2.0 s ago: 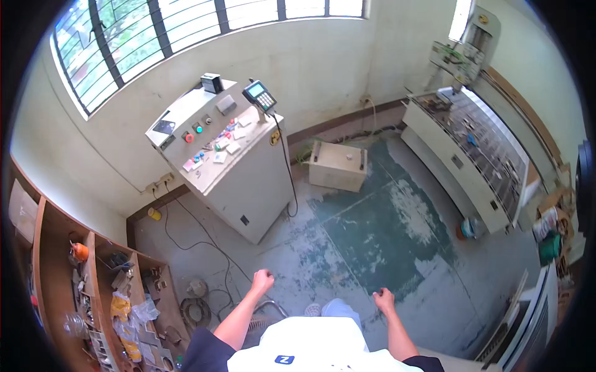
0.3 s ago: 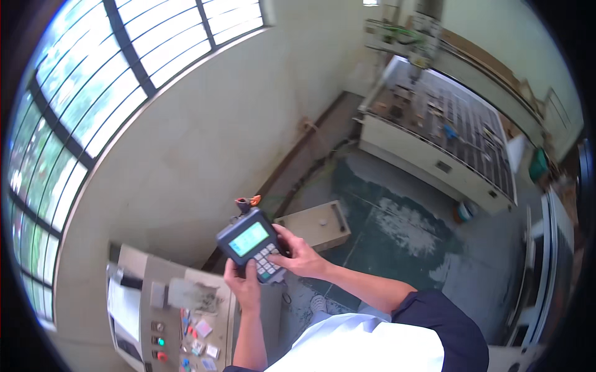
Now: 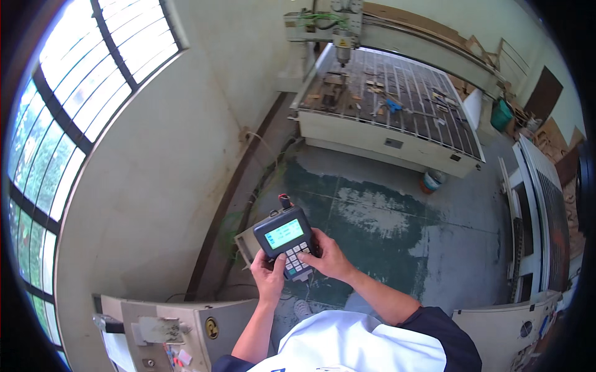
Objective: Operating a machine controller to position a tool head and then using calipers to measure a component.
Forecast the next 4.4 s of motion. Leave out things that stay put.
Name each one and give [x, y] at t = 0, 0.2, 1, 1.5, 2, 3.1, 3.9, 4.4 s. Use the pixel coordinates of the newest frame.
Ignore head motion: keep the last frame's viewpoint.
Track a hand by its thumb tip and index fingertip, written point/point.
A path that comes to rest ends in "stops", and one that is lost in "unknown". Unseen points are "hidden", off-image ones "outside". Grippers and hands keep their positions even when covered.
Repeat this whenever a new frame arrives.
black handheld CNC controller: [287, 245] [348, 222] [364, 158] [342, 145] [335, 168] [340, 195] stops
left hand: [281, 254]/[277, 248] [341, 230]/[338, 225] [360, 163]/[357, 162] [337, 148]/[336, 150] [335, 170]/[329, 171] [339, 203]/[332, 208] stops
right hand: [299, 256]/[302, 231] [357, 234]/[360, 214] [375, 164]/[373, 153] [350, 150]/[349, 145] [340, 170]/[343, 172] [344, 190]/[347, 193] stops

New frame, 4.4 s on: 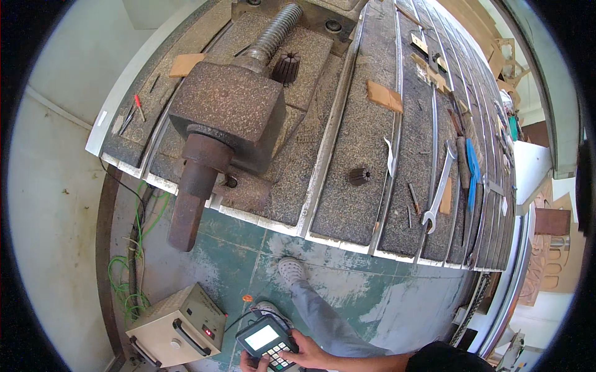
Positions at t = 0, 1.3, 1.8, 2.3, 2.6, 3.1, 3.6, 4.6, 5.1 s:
black handheld CNC controller: [268, 346] [272, 335] [274, 336] [272, 331] [274, 315] [276, 318] [273, 321] [276, 318] [279, 317]
left hand: [266, 358]/[257, 349] [273, 351]/[257, 341] [275, 351]/[263, 342] [270, 348]/[258, 337] [272, 332]/[258, 320] [276, 334]/[264, 326] [274, 338]/[262, 331] [278, 335]/[263, 323] [280, 332]/[263, 320]
right hand: [280, 354]/[283, 336] [284, 343]/[291, 321] [285, 345]/[287, 326] [282, 339]/[285, 320] [285, 325]/[288, 311] [286, 328]/[291, 314] [283, 332]/[288, 317] [288, 329]/[290, 313] [288, 326]/[292, 311]

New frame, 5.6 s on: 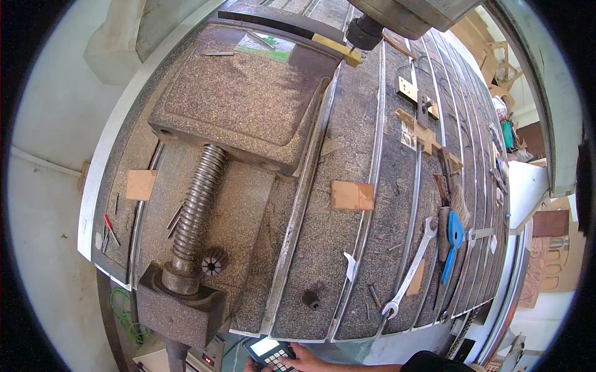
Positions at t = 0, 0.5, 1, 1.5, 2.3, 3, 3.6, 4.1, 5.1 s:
black handheld CNC controller: [270, 352] [270, 354] [264, 356] [264, 370] outside outside hidden hidden hidden
left hand: [268, 369]/[254, 357] [271, 366]/[254, 355] [265, 366]/[255, 356] outside/[251, 368] outside unknown
right hand: [278, 360]/[280, 343] [279, 360]/[284, 341] [275, 370]/[279, 348] outside/[279, 361] outside outside unknown

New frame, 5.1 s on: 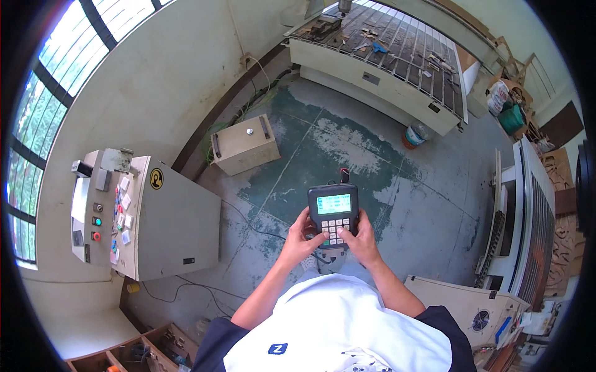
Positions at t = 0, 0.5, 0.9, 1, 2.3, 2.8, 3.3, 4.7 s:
black handheld CNC controller: [334, 215] [353, 222] [372, 236] [375, 237] [376, 238] [374, 234] stops
left hand: [327, 234]/[313, 206] [343, 244]/[330, 213] [362, 255]/[350, 224] [365, 257]/[354, 226] [369, 256]/[357, 229] [367, 250]/[356, 226] [367, 246]/[356, 228] [367, 241]/[356, 228]
right hand: [340, 229]/[348, 210] [351, 238]/[363, 220] [370, 249]/[381, 232] [373, 251]/[383, 234] [376, 251]/[385, 234] unknown

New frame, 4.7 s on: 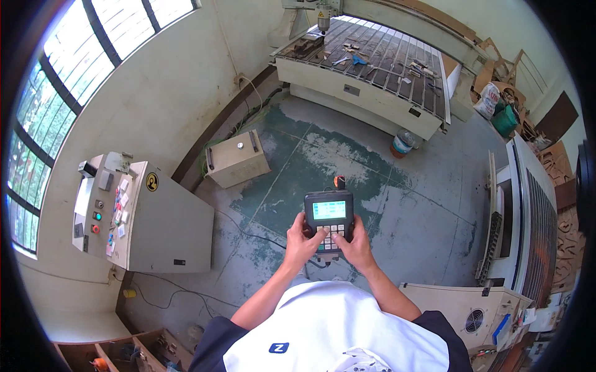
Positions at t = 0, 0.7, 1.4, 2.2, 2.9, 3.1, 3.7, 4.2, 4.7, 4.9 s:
left hand: [325, 229]/[315, 217] [324, 229]/[315, 216] [324, 229]/[315, 217] [323, 235]/[313, 214] [323, 239]/[313, 212] [323, 241]/[313, 214] stops

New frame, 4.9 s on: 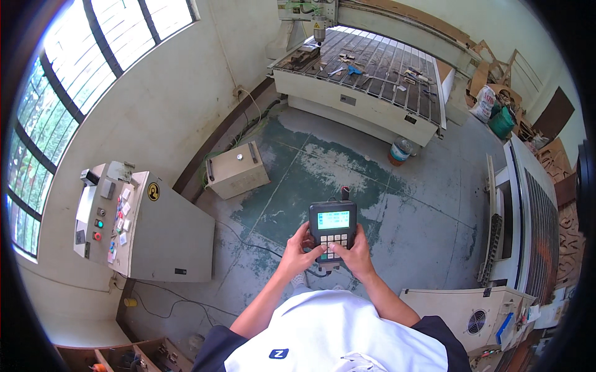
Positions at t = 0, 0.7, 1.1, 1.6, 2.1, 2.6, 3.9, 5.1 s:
black handheld CNC controller: [333, 231] [329, 229] [329, 228] [329, 229] [330, 229] [334, 230] [332, 228] [258, 197]
left hand: [324, 248]/[314, 222] [320, 245]/[310, 221] [321, 245]/[311, 222] [319, 246]/[311, 223] [320, 246]/[310, 223] [325, 247]/[313, 222] [322, 245]/[313, 221] [255, 209]/[247, 197]
right hand: [332, 243]/[344, 229] [334, 243]/[341, 224] [334, 242]/[341, 223] [334, 243]/[341, 224] [331, 240]/[340, 228] [333, 237]/[343, 226] [333, 238]/[343, 225] [264, 203]/[271, 190]

